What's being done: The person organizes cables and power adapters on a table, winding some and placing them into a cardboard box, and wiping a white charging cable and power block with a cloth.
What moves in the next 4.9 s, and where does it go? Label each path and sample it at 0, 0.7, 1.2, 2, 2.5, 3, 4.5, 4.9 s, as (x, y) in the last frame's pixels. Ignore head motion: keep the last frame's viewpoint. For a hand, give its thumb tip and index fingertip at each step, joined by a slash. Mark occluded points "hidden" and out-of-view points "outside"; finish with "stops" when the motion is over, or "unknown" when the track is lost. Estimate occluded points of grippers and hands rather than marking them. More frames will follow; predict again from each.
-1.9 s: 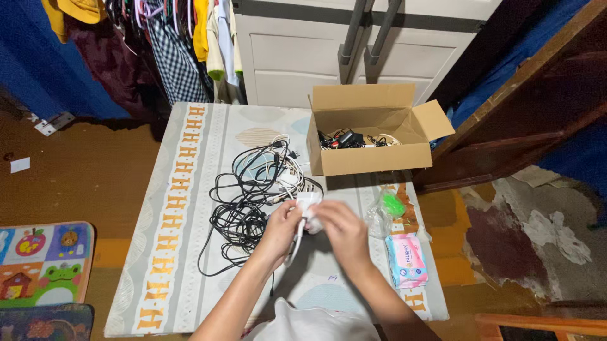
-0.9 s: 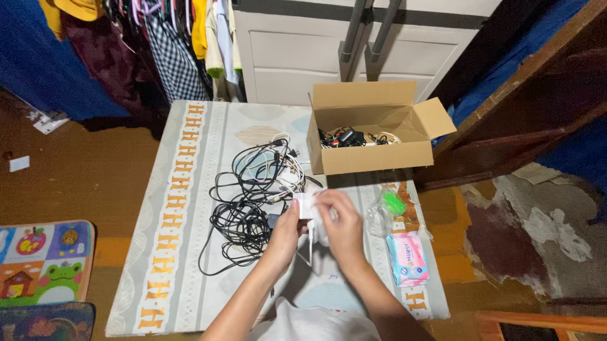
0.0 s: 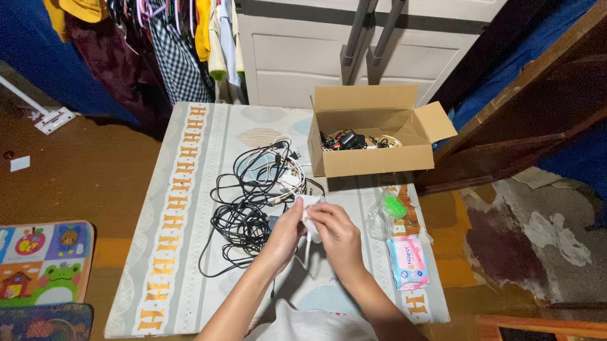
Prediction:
white wipe cloth: (312, 225) (314, 231) (313, 207) (322, 239) (322, 244) (322, 232) (316, 238) (312, 237)
left hand: (296, 202)/(318, 208) (295, 198)/(312, 202) (302, 204)/(306, 210) (308, 197)/(316, 193) (298, 195)/(316, 202) (303, 198)/(307, 202) (310, 208)/(308, 199) (302, 201)/(307, 199)
right hand: (318, 220)/(315, 211) (321, 214)/(320, 209) (323, 213)/(318, 205) (323, 214)/(312, 212) (324, 215)/(310, 221) (327, 208)/(316, 209) (325, 215)/(324, 208) (316, 221)/(315, 214)

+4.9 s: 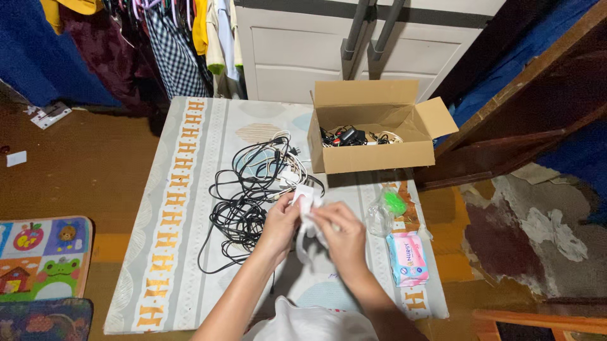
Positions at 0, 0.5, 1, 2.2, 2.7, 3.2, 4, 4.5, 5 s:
white charger with cable: (303, 197) (308, 198) (303, 189) (282, 183) (236, 177) (275, 183) (278, 187) (221, 183) (228, 181)
white wipe cloth: (312, 235) (315, 226) (313, 228) (321, 235) (335, 230) (327, 213) (317, 226) (353, 236) (375, 230)
left hand: (301, 198)/(307, 196) (303, 197)/(311, 197) (298, 192)/(300, 183) (286, 186)/(289, 181) (234, 175)/(242, 173) (276, 182)/(281, 179) (277, 183)/(286, 182) (217, 179)/(228, 177) (220, 179)/(236, 177)
right hand: (316, 219)/(315, 212) (320, 215)/(319, 209) (323, 215)/(317, 208) (323, 228)/(317, 228) (348, 231)/(342, 223) (336, 211)/(332, 198) (317, 223)/(318, 229) (353, 225)/(355, 235) (379, 204)/(366, 213)

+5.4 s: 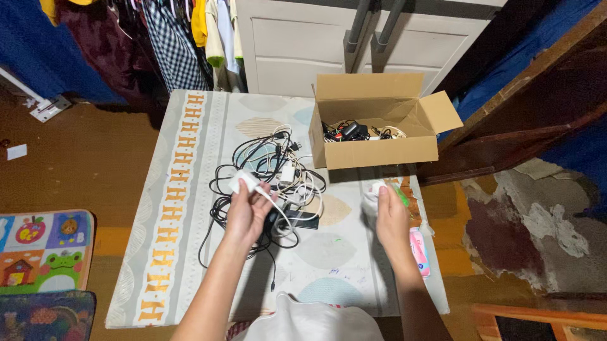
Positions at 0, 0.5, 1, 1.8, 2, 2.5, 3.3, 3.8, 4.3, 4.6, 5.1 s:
white charger with cable: (244, 182) (277, 182) (209, 176) (279, 197) (306, 209) (306, 217) (310, 220) (294, 212) (284, 206) (290, 208) (303, 215)
white wipe cloth: (374, 195) (320, 253) (358, 231) (348, 201) (321, 198) (339, 183) (306, 205) (334, 182) (325, 215) (342, 208) (309, 192)
left hand: (240, 181)/(252, 180) (274, 180)/(284, 179) (204, 175)/(214, 171) (277, 189)/(297, 199) (310, 205)/(322, 211) (307, 215)/(315, 221) (314, 220)/(321, 229) (297, 210)/(304, 220) (286, 202)/(294, 213) (291, 204)/(298, 218) (310, 215)/(313, 223)
right hand: (382, 188)/(377, 193) (315, 219)/(305, 220) (359, 220)/(360, 225) (357, 194)/(350, 191) (325, 201)/(328, 197) (360, 181)/(352, 176) (328, 209)/(322, 201) (351, 191)/(344, 187) (336, 211)/(325, 201) (363, 195)/(350, 190) (323, 213)/(313, 197)

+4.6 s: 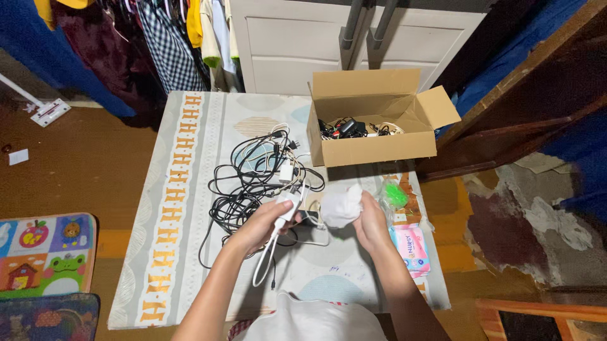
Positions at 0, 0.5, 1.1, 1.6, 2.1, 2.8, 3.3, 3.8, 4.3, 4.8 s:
white charger with cable: (288, 207) (301, 213) (242, 178) (247, 185) (314, 211) (283, 183) (258, 176) (272, 188) (300, 208) (297, 207)
white wipe cloth: (341, 206) (308, 190) (351, 200) (364, 187) (321, 196) (324, 194) (341, 202) (363, 199) (319, 207) (332, 190)
left hand: (290, 203)/(297, 216) (308, 213)/(312, 221) (237, 172)/(257, 180) (256, 186)/(257, 190) (324, 224)/(320, 214) (279, 178)/(291, 190) (256, 168)/(273, 179) (271, 180)/(285, 192) (303, 205)/(309, 211) (300, 204)/(308, 210)
right hand: (363, 192)/(350, 188) (322, 211)/(312, 195) (360, 205)/(353, 195) (370, 192)/(362, 182) (328, 206)/(318, 191) (334, 198)/(326, 186) (349, 204)/(343, 194) (370, 202)/(371, 198) (333, 202)/(314, 199) (340, 192)/(331, 184)

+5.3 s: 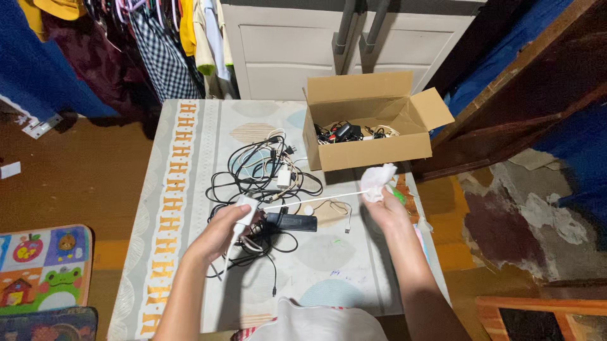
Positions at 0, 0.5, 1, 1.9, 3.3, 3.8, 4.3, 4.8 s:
white charger with cable: (246, 210) (257, 205) (296, 212) (284, 204) (295, 216) (297, 218) (289, 217) (301, 217)
white wipe cloth: (377, 181) (357, 180) (321, 191) (316, 212) (335, 204) (329, 201) (361, 198) (324, 208)
left hand: (247, 207)/(258, 213) (272, 208)/(265, 201) (309, 223)/(307, 208) (292, 209)/(295, 208) (303, 220)/(304, 222) (306, 223)/(308, 222) (297, 220)/(300, 220) (309, 223)/(312, 220)
right hand: (385, 186)/(380, 176) (367, 180)/(359, 172) (334, 191)/(324, 185) (328, 206)/(318, 202) (350, 198)/(339, 193) (346, 198)/(338, 193) (375, 191)/(363, 192) (332, 210)/(318, 204)

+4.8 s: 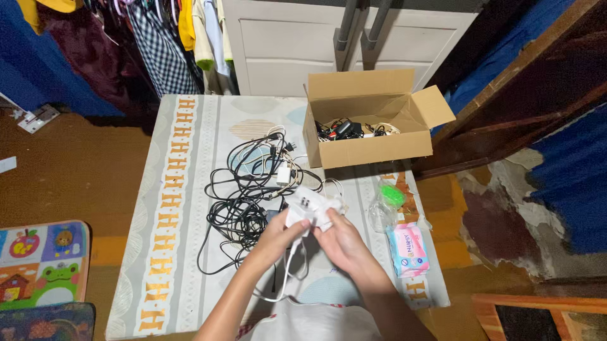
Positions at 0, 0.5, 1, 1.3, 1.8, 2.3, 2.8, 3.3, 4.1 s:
white charger with cable: (300, 216) (303, 218) (302, 218) (308, 224) (295, 216) (301, 220) (310, 228) (302, 223) (303, 224)
white wipe cloth: (322, 207) (330, 197) (334, 198) (321, 205) (359, 199) (324, 200) (320, 205) (331, 209) (338, 201)
left hand: (308, 222)/(310, 219) (313, 222)/(315, 220) (311, 223)/(313, 221) (318, 236)/(318, 231) (302, 222)/(306, 221) (312, 227)/(315, 221) (319, 239)/(321, 232) (308, 228)/(315, 225) (311, 233)/(316, 227)
right hand: (331, 209)/(316, 203) (340, 198)/(331, 192) (346, 194)/(338, 185) (333, 199)/(321, 198) (374, 190)/(358, 186) (335, 204)/(333, 189) (331, 201)/(318, 206) (351, 199)/(335, 197) (348, 193)/(337, 191)

